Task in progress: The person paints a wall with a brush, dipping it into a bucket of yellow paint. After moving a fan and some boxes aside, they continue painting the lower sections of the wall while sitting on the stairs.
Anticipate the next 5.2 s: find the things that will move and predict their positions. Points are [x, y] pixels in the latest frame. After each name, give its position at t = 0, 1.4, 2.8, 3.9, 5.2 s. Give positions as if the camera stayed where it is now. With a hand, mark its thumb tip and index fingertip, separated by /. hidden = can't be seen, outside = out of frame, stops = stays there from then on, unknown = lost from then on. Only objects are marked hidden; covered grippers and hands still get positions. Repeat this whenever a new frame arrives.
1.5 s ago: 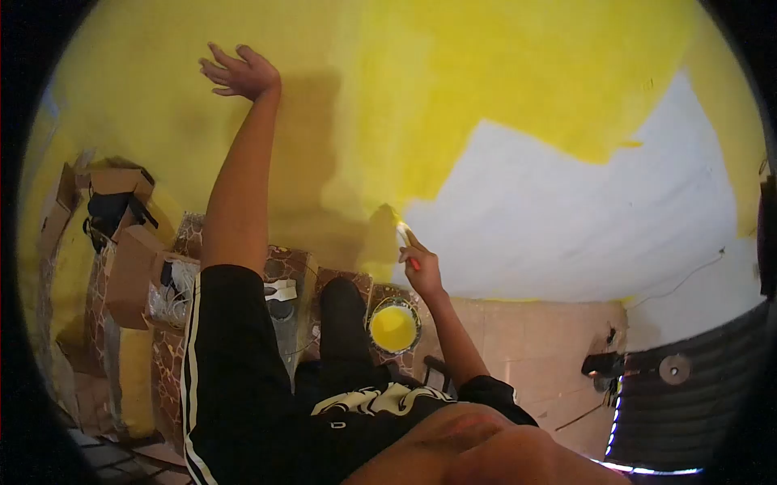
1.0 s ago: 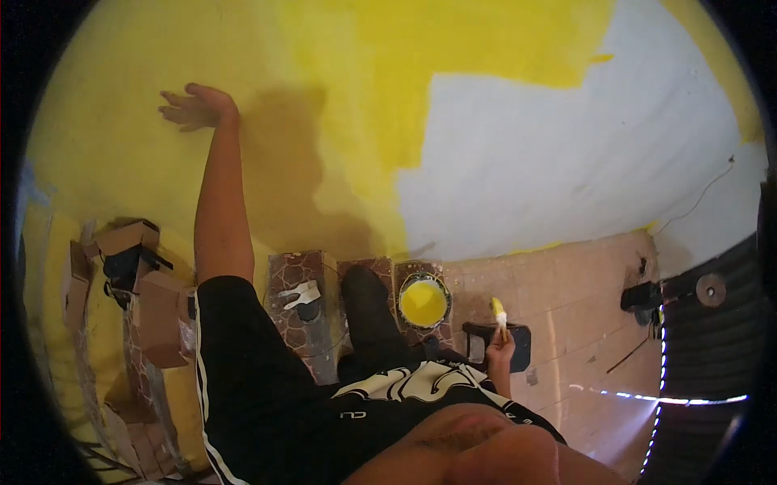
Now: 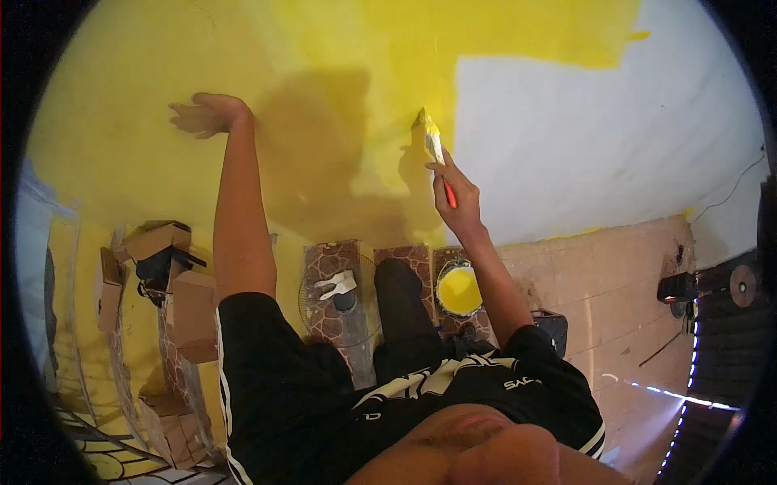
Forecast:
paintbrush with red-tipped handle: [436, 153] [439, 128] [436, 155] [439, 182] [508, 305]
left hand: [192, 95]/[171, 108] [193, 95]/[172, 107] [195, 95]/[173, 107] [194, 96]/[171, 108] [209, 122]/[200, 121]
right hand: [439, 176]/[433, 167] [445, 138]/[436, 129] [442, 181]/[433, 178] [445, 200]/[440, 196] [510, 314]/[507, 310]

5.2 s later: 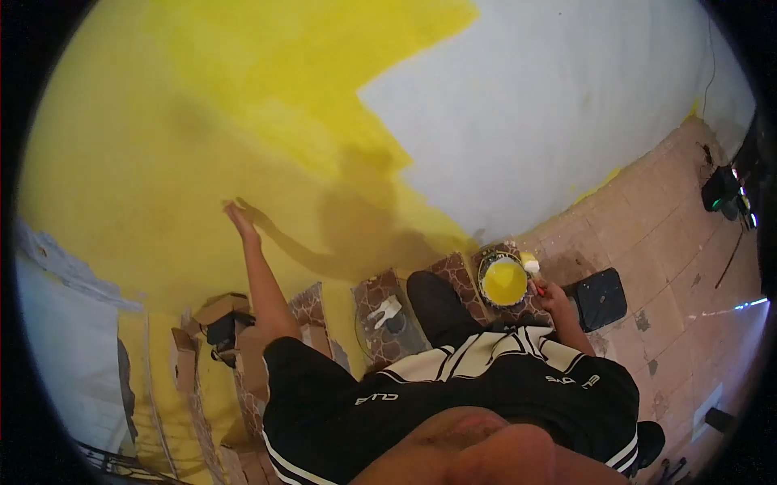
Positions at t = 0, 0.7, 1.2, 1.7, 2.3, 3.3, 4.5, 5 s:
paintbrush with red-tipped handle: [533, 272] [541, 280] [547, 290] [514, 283] [439, 279] [428, 290] [368, 332] [394, 298]
round wire fan grille: [393, 321] [393, 321] [393, 321] [393, 321] [393, 321] [387, 323] [349, 448] [342, 444]
white spare paintbrush: [386, 312] [386, 312] [386, 312] [386, 312] [386, 312] [381, 313] [333, 447] [331, 443]
left hand: [230, 202]/[225, 204] [434, 295]/[435, 312] [441, 301]/[441, 318] [435, 301]/[437, 322] [411, 314]/[417, 311] [421, 344]/[421, 346] [379, 436]/[376, 437] [360, 450]/[361, 439]
right hand: [538, 279]/[534, 277] [536, 286]/[539, 293] [546, 298]/[545, 306] [513, 293]/[518, 299] [441, 292]/[452, 294] [439, 302]/[434, 299] [381, 344]/[378, 349] [411, 306]/[402, 308]

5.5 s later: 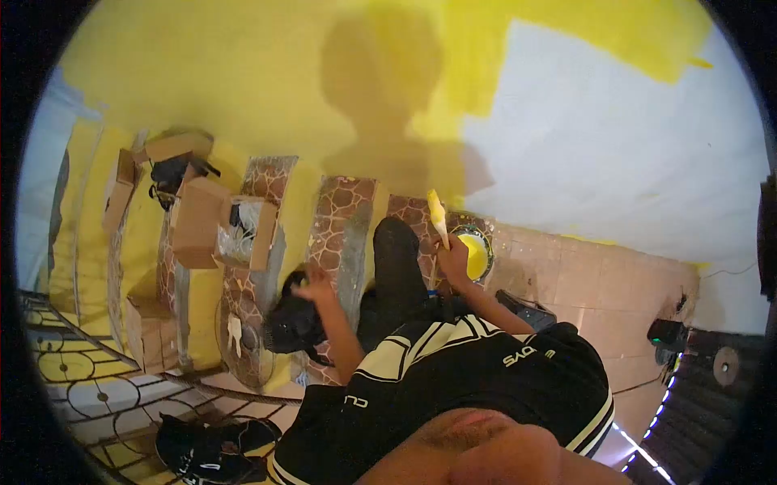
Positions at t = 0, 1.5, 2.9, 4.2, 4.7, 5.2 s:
paintbrush with red-tipped handle: [439, 221] [488, 246] [478, 236] [469, 255] [465, 260] [462, 260]
left hand: [289, 282]/[302, 268] [463, 179]/[449, 155] [415, 232]/[426, 214] [433, 226]/[438, 217] [423, 247]/[422, 247] [412, 244]/[412, 244]
right hand: [441, 247]/[437, 241] [481, 252]/[482, 247] [471, 247]/[472, 245] [465, 265]/[469, 266] stops

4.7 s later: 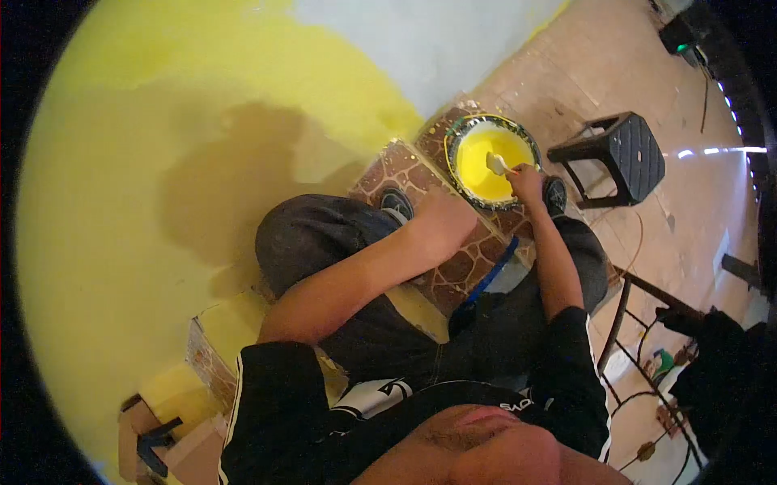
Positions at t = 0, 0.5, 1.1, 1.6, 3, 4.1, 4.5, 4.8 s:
paintbrush with red-tipped handle: [501, 167] [495, 171] [504, 159] [499, 174] [494, 172] [509, 166] [528, 176] [525, 179]
left hand: [451, 227]/[450, 228] [431, 248]/[432, 247] [442, 184]/[441, 187] [445, 266]/[441, 258] [428, 223]/[402, 225] [433, 223]/[412, 219] [430, 216]/[419, 214] [423, 236]/[423, 231]
right hand: [508, 174]/[513, 173] [496, 169]/[505, 173] [506, 159]/[510, 160] [513, 174]/[511, 176] [495, 175]/[499, 174] [531, 178]/[521, 175] [555, 196]/[534, 183] [539, 197]/[527, 188]

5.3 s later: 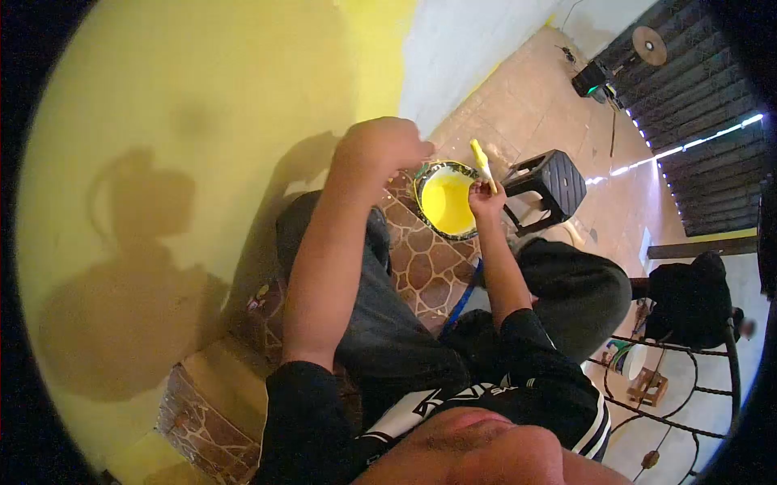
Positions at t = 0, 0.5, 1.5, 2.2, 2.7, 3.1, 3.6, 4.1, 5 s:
paintbrush with red-tipped handle: [484, 167] [453, 155] [404, 173] [397, 173] [404, 164] [408, 168] [396, 175] [403, 164] [411, 168]
left hand: [434, 151]/[399, 157] [419, 163]/[399, 136] [456, 167]/[438, 150] [435, 158]/[413, 144] [432, 156]/[408, 143] [432, 157]/[404, 145] [431, 152]/[409, 142] [428, 152]/[403, 145] [425, 159]/[395, 147]
right hand: [497, 180]/[489, 177] [469, 161]/[459, 158] [404, 171]/[404, 174] [397, 173]/[393, 180] [408, 165]/[401, 173] [411, 169]/[404, 175] [396, 173]/[392, 179] [407, 165]/[400, 170] [416, 169]/[410, 175]

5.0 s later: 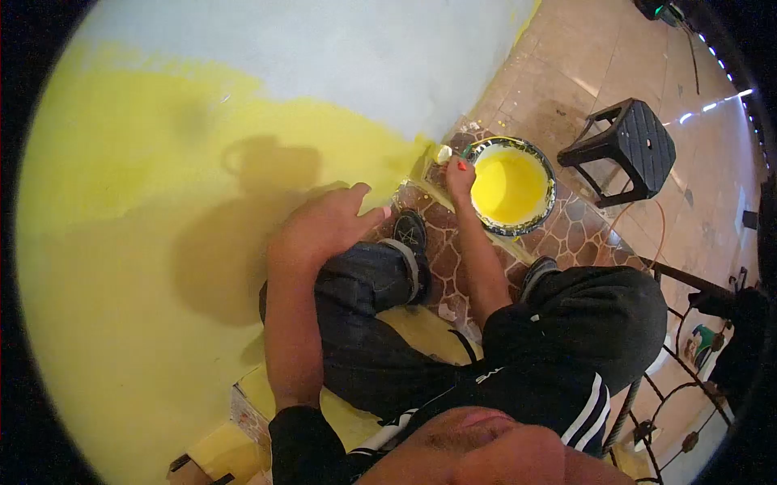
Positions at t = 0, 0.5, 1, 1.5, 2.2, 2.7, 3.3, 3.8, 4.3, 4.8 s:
paintbrush with red-tipped handle: [447, 156] [436, 147] [447, 156] [433, 153] [430, 150] [429, 133] [425, 146] [432, 136] [434, 150] [446, 152]
right hand: [453, 157]/[448, 165] [448, 146]/[438, 148] [457, 155]/[451, 161] [441, 156]/[434, 161] [434, 151]/[429, 160] [450, 128]/[435, 131] [432, 146]/[425, 146] [458, 136]/[442, 134] [447, 151]/[439, 152] [457, 149]/[451, 156]

